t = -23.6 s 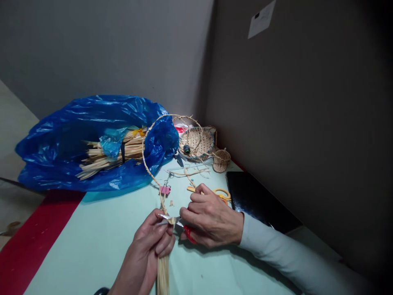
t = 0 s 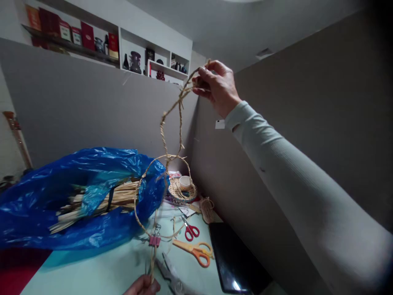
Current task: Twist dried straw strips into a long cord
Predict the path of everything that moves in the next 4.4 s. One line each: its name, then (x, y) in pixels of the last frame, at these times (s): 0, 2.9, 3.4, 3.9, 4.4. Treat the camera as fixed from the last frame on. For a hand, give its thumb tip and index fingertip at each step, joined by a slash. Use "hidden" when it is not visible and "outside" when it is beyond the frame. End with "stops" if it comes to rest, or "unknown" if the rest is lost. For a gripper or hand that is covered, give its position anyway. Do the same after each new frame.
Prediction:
twisted straw cord: (163, 190) hidden hidden (147, 210) (150, 214)
blue plastic bag of straw strips: (86, 199) (86, 199) (90, 198) (93, 195) (93, 195)
shallow woven straw basket: (182, 191) (182, 191) (182, 191) (180, 199) (185, 197)
right hand: (199, 67)/(201, 72) (159, 194)/(147, 189) (162, 180)/(158, 178) (181, 198)/(179, 202) (198, 278)/(196, 280)

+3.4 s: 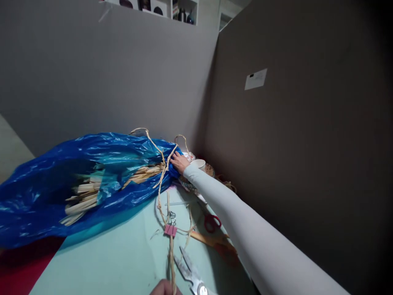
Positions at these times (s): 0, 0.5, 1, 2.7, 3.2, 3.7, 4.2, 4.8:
twisted straw cord: hidden (158, 202) (161, 209) hidden (156, 206) (161, 213) (162, 212) (170, 210)
pink binder clip: hidden (171, 234) (176, 241) hidden (170, 238) stops
white kitchen shears: (196, 284) (196, 284) (196, 284) (208, 219) (207, 200) stops
shallow woven straw basket: (201, 175) (197, 186) (203, 183) stops
right hand: (173, 162)/(168, 160) (199, 186)/(196, 190) (230, 288)/(226, 287) (203, 208)/(202, 205) (180, 220)/(178, 212) (169, 243)/(164, 235) (169, 242)/(165, 231) (177, 230)/(176, 232)

